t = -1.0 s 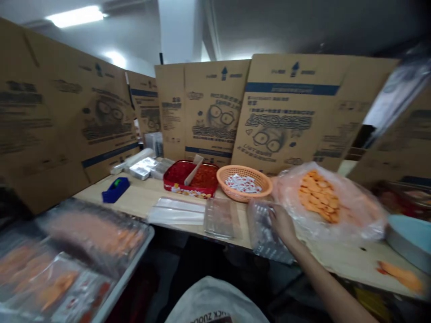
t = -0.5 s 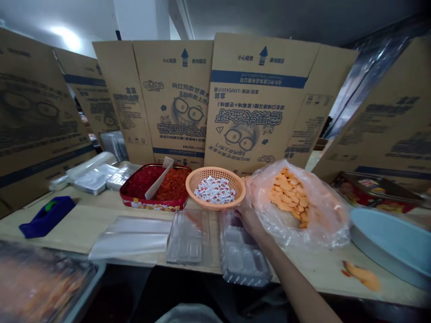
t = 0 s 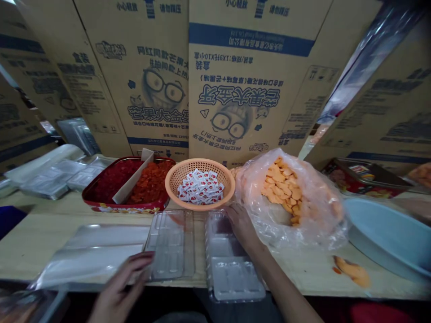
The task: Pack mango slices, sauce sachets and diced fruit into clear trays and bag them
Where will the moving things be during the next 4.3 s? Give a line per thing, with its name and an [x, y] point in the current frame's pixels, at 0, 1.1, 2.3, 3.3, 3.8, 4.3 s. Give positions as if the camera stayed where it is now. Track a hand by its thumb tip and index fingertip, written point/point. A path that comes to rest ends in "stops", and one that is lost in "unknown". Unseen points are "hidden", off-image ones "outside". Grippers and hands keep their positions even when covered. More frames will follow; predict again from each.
clear plastic compartment tray: [232, 256] [219, 240] [225, 239] [204, 232] [170, 234] [146, 228]
orange mango slice: hidden hidden [223, 209] [198, 204] [164, 208] [135, 204]
orange mango slice: hidden hidden hidden [211, 203] [177, 205] [150, 200]
left hand: [143, 277]/[144, 262] [224, 229]/[218, 220] [224, 226]/[213, 210] [199, 224]/[195, 207] [161, 229]/[160, 213] [131, 224]/[133, 210]
right hand: [225, 212]/[219, 208] [270, 191]/[270, 190] [279, 190]/[276, 187] [215, 198]/[213, 198] [198, 188]/[195, 187] [188, 195]/[183, 191]

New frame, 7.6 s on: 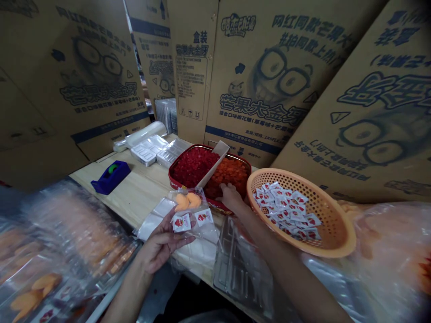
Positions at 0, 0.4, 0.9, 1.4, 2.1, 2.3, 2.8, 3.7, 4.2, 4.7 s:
clear plastic compartment tray: [193, 224] [190, 224] [192, 224] [194, 226] [195, 229] [196, 229] [193, 233] [163, 217] [162, 213] [170, 214]
orange mango slice: [181, 202] [179, 200] [180, 203] [183, 204] [184, 204] [186, 204] [180, 208] [149, 199] [149, 196] [157, 196]
orange mango slice: [194, 199] [192, 198] [193, 200] [195, 201] [196, 203] [197, 203] [193, 205] [161, 194] [161, 191] [168, 191]
white and red sauce sachet: [181, 223] [179, 221] [181, 222] [184, 223] [184, 223] [184, 223] [180, 228] [150, 217] [150, 212] [159, 212]
white and red sauce sachet: [203, 217] [201, 216] [202, 217] [205, 217] [207, 216] [208, 216] [204, 223] [171, 208] [171, 203] [179, 203]
orange diced fruit pieces: hidden [225, 192] [211, 233] [211, 242] [189, 253] [189, 254] [194, 254] [164, 235] [165, 229] [165, 235]
red diced fruit pieces: hidden hidden hidden hidden hidden hidden hidden hidden [182, 171] [175, 224]
left hand: [179, 237]/[178, 207] [178, 235]/[177, 204] [179, 238]/[177, 203] [182, 239]/[180, 205] [183, 242]/[183, 206] [182, 243]/[184, 206] [178, 245]/[178, 209] [147, 228]/[144, 205] [149, 223]/[146, 199] [158, 224]/[156, 198]
right hand: [219, 199]/[219, 190] [225, 191]/[222, 190] [209, 230]/[208, 226] [207, 234]/[209, 229] [182, 248]/[185, 243] [180, 246]/[184, 241] [215, 203]/[215, 200] [186, 172]/[183, 174] [183, 172]/[182, 173] [175, 230]/[169, 226]

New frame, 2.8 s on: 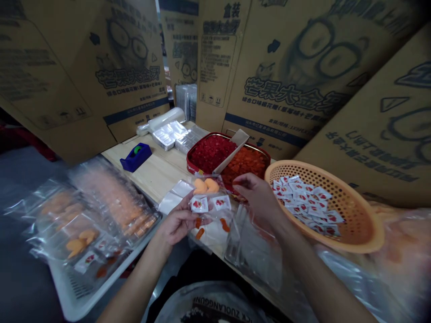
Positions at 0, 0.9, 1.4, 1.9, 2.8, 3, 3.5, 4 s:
clear plastic compartment tray: [211, 210] [182, 194] [181, 191] [190, 192] [200, 208] [201, 212] [204, 219] [212, 225]
orange mango slice: [199, 187] [171, 178] [171, 175] [178, 175] [191, 186] [191, 191] [196, 195] hidden
orange mango slice: [212, 186] [181, 174] [181, 171] [188, 172] [202, 185] [203, 188] [207, 196] hidden
white and red sauce sachet: [199, 205] [171, 193] [172, 189] [180, 189] [189, 203] [190, 208] [194, 214] hidden
white and red sauce sachet: [222, 203] [190, 188] [190, 183] [198, 184] [210, 201] [211, 206] [215, 214] hidden
orange diced fruit pieces: [211, 227] [183, 210] [184, 205] [185, 209] [200, 224] [201, 229] [203, 237] [214, 248]
red diced fruit pieces: hidden hidden [200, 156] [195, 200] [202, 221] [202, 226] [203, 234] [215, 243]
clear plastic tray lid: [254, 249] [254, 249] [254, 249] [254, 249] [254, 249] [250, 242] [250, 242] [215, 221]
left hand: [198, 218]/[197, 188] [169, 201]/[165, 182] [171, 197]/[168, 177] [179, 199]/[177, 177] [189, 214]/[188, 188] [189, 219]/[189, 193] [190, 225]/[192, 196] [203, 220]/[204, 202]
right hand: [234, 186]/[233, 183] [204, 157]/[201, 160] [201, 157]/[200, 158] [195, 205]/[190, 201] [254, 212]/[250, 203] [257, 210]/[252, 201] [258, 195]/[250, 201] [195, 185]/[193, 184]

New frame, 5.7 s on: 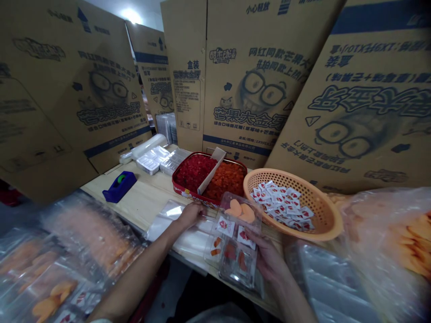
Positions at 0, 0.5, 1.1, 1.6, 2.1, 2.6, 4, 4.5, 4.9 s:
clear plastic compartment tray: [236, 239] [239, 237] [263, 192] [241, 185] [243, 186] [242, 188] [217, 203] [212, 206] [203, 224]
orange mango slice: [234, 208] [238, 205] [282, 173] [259, 172] [261, 174] [261, 176] [222, 181] [214, 184] [205, 197]
orange mango slice: [247, 214] [251, 211] [292, 184] [268, 181] [270, 184] [269, 186] [234, 186] [227, 188] [218, 201]
white and red sauce sachet: [225, 225] [228, 223] [260, 175] [237, 175] [238, 176] [237, 178] [208, 198] [202, 201] [193, 219]
white and red sauce sachet: [246, 237] [249, 235] [273, 197] [246, 194] [247, 195] [246, 197] [226, 208] [220, 209] [214, 226]
orange diced fruit pieces: [228, 253] [231, 251] [243, 196] [221, 191] [223, 193] [221, 196] [208, 222] [204, 226] [196, 244]
red diced fruit pieces: [230, 251] [232, 249] [245, 195] [222, 191] [223, 192] [222, 196] [208, 220] [202, 225] [195, 245]
clear plastic tray lid: [236, 237] [239, 235] [266, 191] [245, 185] [247, 187] [246, 189] [218, 202] [213, 205] [204, 223]
clear plastic packaging bag: [183, 230] [184, 232] [194, 245] [193, 263] [195, 270] [195, 267] [196, 271] [194, 273] [189, 280]
left hand: [206, 217]/[205, 217] [206, 213]/[206, 216] [199, 213]/[193, 216] [202, 234]/[196, 226] [203, 241]/[196, 234] [203, 241]/[196, 234] [195, 232]/[196, 228] [192, 218]/[196, 214] [193, 223]/[197, 216]
right hand: [246, 230]/[243, 224] [248, 229]/[248, 223] [276, 191]/[277, 185] [253, 188]/[255, 181] [253, 191]/[255, 189] [254, 194]/[258, 193] [230, 205]/[231, 200] [222, 205]/[223, 201] [213, 226]/[212, 217]

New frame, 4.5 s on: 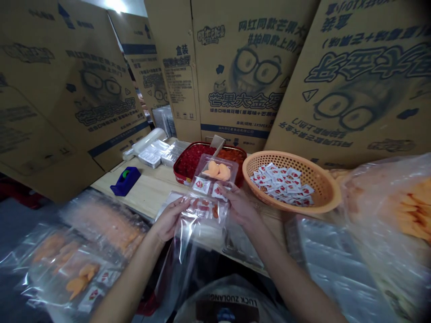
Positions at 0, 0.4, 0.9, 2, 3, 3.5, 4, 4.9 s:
clear plastic compartment tray: [212, 190] [205, 208] [204, 214] [200, 244] [87, 299] [87, 299] hidden hidden
orange mango slice: [212, 170] [205, 182] [200, 188] [192, 221] [67, 297] [67, 297] hidden hidden
orange mango slice: [224, 172] [217, 185] [211, 189] [206, 220] [81, 282] [81, 282] hidden hidden
white and red sauce sachet: [201, 186] [195, 204] [193, 209] [190, 247] [79, 314] [79, 314] hidden hidden
white and red sauce sachet: [220, 192] [216, 209] [214, 210] [211, 243] [99, 286] [99, 286] hidden hidden
orange diced fruit pieces: [205, 209] [199, 226] [202, 233] [202, 265] [100, 310] hidden hidden hidden
red diced fruit pieces: [204, 208] [199, 227] [202, 233] [203, 264] [102, 306] hidden hidden hidden
clear plastic tray lid: [212, 188] [205, 206] [204, 213] [200, 242] [87, 297] [87, 297] hidden hidden
clear plastic packaging bag: [197, 247] [193, 252] [199, 256] [199, 244] [86, 297] [86, 297] hidden hidden
clear plastic compartment tray: [330, 266] [330, 266] [330, 266] [330, 266] [330, 266] [330, 266] [355, 279] [428, 293]
left hand: [192, 201]/[196, 198] [193, 205]/[197, 200] [191, 205]/[197, 202] [184, 201]/[189, 203] [35, 295]/[47, 295] unknown
right hand: [219, 187]/[221, 184] [211, 206]/[210, 198] [213, 185]/[215, 175] [192, 205]/[195, 209] [195, 218]/[199, 206] [308, 214]/[305, 211] [324, 220]/[316, 220] outside/[425, 226]

